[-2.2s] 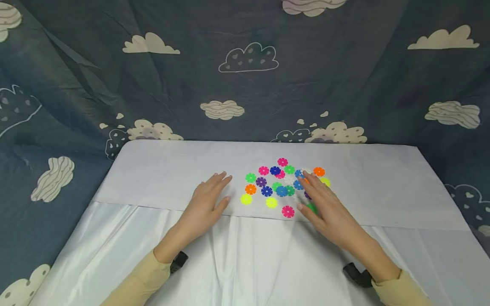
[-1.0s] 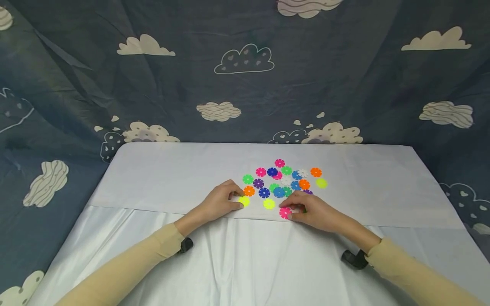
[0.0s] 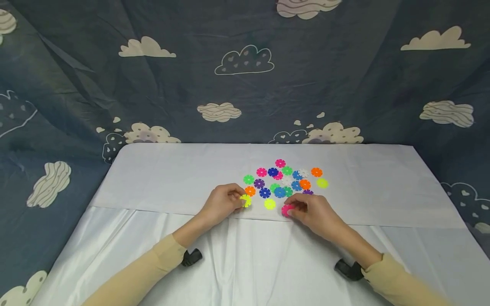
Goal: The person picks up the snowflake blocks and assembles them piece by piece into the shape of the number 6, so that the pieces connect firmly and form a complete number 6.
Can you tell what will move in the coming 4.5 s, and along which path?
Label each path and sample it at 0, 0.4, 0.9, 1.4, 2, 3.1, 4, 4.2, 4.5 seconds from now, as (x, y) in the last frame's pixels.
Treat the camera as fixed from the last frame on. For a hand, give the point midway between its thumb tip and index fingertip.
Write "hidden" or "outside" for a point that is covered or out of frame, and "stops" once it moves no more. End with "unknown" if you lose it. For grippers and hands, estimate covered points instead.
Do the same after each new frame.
neon yellow snowflake block: (246, 201) (244, 202) (246, 206) (252, 210) (255, 216) (250, 216) (242, 210) stops
pink snowflake block: (288, 211) (283, 208) (277, 211) (270, 210) (265, 217) (258, 212) (249, 204) stops
left hand: (253, 198) (251, 198) (253, 200) (258, 206) (260, 212) (260, 212) (250, 205) stops
right hand: (292, 211) (289, 208) (285, 209) (278, 210) (274, 218) (281, 212) (315, 207) (315, 210) (315, 211)

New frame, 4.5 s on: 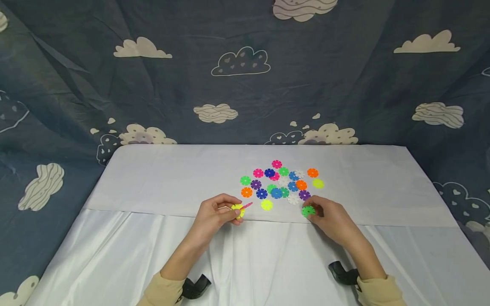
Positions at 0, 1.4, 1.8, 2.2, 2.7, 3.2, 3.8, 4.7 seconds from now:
neon yellow snowflake block: (238, 211) (245, 214) (248, 219) stops
pink snowflake block: (247, 206) (255, 211) (258, 216) (257, 219) stops
light green snowflake block: (308, 211) (274, 211) (271, 213) (269, 215) stops
left hand: (248, 206) (253, 209) (256, 213) (255, 218) stops
right hand: (312, 212) (281, 208) (277, 210) (275, 215) stops

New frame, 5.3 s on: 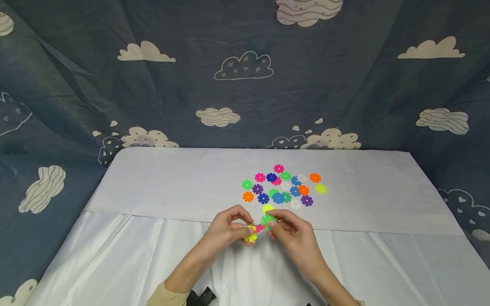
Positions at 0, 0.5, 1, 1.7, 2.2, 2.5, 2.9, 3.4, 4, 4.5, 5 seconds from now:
neon yellow snowflake block: (251, 236) (249, 250) (243, 242) (241, 236) (241, 237) (240, 237) (238, 235) (238, 239) (243, 241) (239, 236) (240, 237)
pink snowflake block: (260, 229) (254, 240) (247, 231) (242, 225) (243, 226) (244, 226) (242, 225) (242, 227) (245, 230) (240, 225) (241, 226)
light green snowflake block: (267, 220) (259, 228) (250, 220) (244, 214) (246, 215) (246, 216) (245, 216) (247, 218) (247, 218) (241, 214) (240, 215)
neon yellow snowflake block: (268, 208) (268, 208) (268, 208) (268, 211) (271, 211) (265, 209) (259, 208) (255, 213) (253, 212) (246, 208) (247, 207)
left hand: (261, 224) (267, 229) (257, 221) (252, 215) (253, 216) (253, 216) (253, 216) (254, 220) (255, 220) (249, 210) (251, 209)
right hand: (274, 218) (269, 226) (276, 213) (272, 211) (273, 214) (270, 209) (264, 208) (262, 215) (263, 211) (289, 203) (290, 196)

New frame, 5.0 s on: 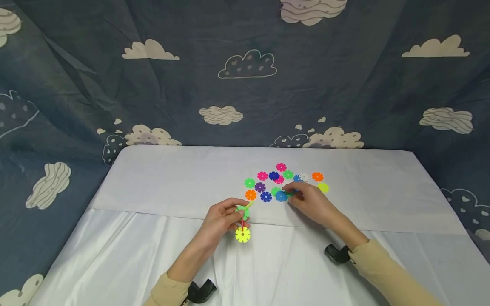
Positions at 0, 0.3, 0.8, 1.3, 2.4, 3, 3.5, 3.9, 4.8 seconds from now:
neon yellow snowflake block: (243, 235) (242, 235) (242, 235) (242, 235) (240, 237) (237, 237) (241, 237) (248, 247) (250, 233)
pink snowflake block: (243, 224) (243, 224) (243, 224) (243, 225) (242, 226) (240, 228) (243, 227) (246, 236) (244, 225)
light green snowflake block: (243, 212) (243, 213) (243, 214) (243, 214) (246, 217) (245, 219) (245, 218) (243, 225) (236, 217)
neon yellow snowflake block: (250, 205) (249, 205) (250, 206) (250, 207) (252, 210) (253, 214) (251, 210) (248, 215) (237, 207)
light blue snowflake block: (281, 196) (281, 196) (283, 196) (286, 194) (267, 205) (261, 208) (258, 204) (252, 205) (236, 197)
left hand: (253, 207) (253, 208) (253, 208) (254, 209) (255, 211) (257, 213) (255, 208) (258, 210) (244, 201)
right hand: (292, 194) (286, 195) (289, 197) (292, 192) (274, 202) (268, 207) (264, 200) (259, 201) (259, 192)

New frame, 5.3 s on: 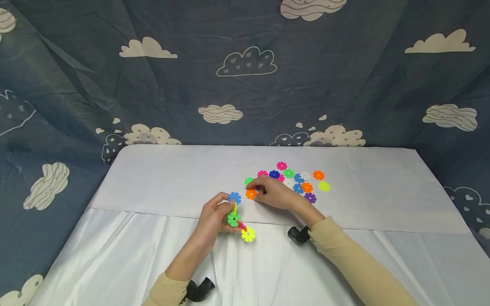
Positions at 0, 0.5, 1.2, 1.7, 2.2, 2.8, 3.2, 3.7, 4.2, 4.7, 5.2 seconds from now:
neon yellow snowflake block: (248, 235) (246, 239) (247, 240) (247, 241) (248, 243) (244, 245) (244, 244) (244, 235) stops
pink snowflake block: (242, 226) (240, 230) (241, 230) (241, 233) (242, 235) (239, 237) (238, 235) (238, 229) stops
orange snowflake block: (251, 194) (251, 194) (252, 197) (247, 195) (248, 198) (245, 202) (243, 198) (236, 194) stops
right hand: (258, 193) (257, 195) (258, 199) (255, 197) (255, 200) (253, 204) (256, 194) (258, 179) (252, 178) (256, 182) (257, 183)

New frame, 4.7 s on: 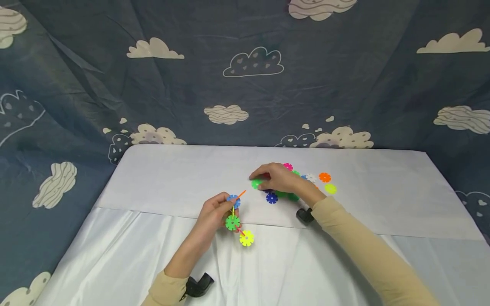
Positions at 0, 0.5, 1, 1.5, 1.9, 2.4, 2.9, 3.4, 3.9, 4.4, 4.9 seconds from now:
neon yellow snowflake block: (247, 238) (247, 238) (248, 238) (246, 244) (246, 242) (247, 246) (253, 243) (262, 242) stops
pink snowflake block: (240, 231) (240, 231) (242, 231) (240, 235) (241, 234) (242, 239) (247, 236) (256, 237) (260, 243) stops
light green snowflake block: (233, 223) (233, 223) (234, 222) (234, 226) (235, 225) (237, 230) (240, 228) (248, 231) (252, 241) stops
neon yellow snowflake block: (234, 212) (233, 212) (235, 211) (237, 215) (239, 215) (240, 221) (242, 219) (248, 222) (249, 232) (245, 230) (244, 231)
light blue snowflake block: (234, 201) (234, 202) (235, 202) (240, 204) (240, 204) (242, 209) (244, 209) (249, 214) (242, 225) (239, 222) (239, 223)
orange snowflake block: (241, 196) (241, 196) (243, 196) (248, 200) (250, 200) (251, 205) (252, 203) (251, 203) (246, 214) (242, 212) (242, 212)
light green snowflake block: (256, 184) (258, 184) (261, 187) (260, 192) (261, 193) (260, 200) (260, 197) (255, 194) (248, 202) (243, 201) (243, 202)
left hand: (244, 203) (244, 203) (245, 203) (249, 207) (250, 207) (251, 211) (252, 206) (258, 207) (255, 205) (252, 203) (251, 205)
right hand: (261, 183) (262, 184) (266, 187) (265, 190) (266, 191) (263, 202) (263, 196) (261, 193) (257, 198) (273, 195) (278, 199)

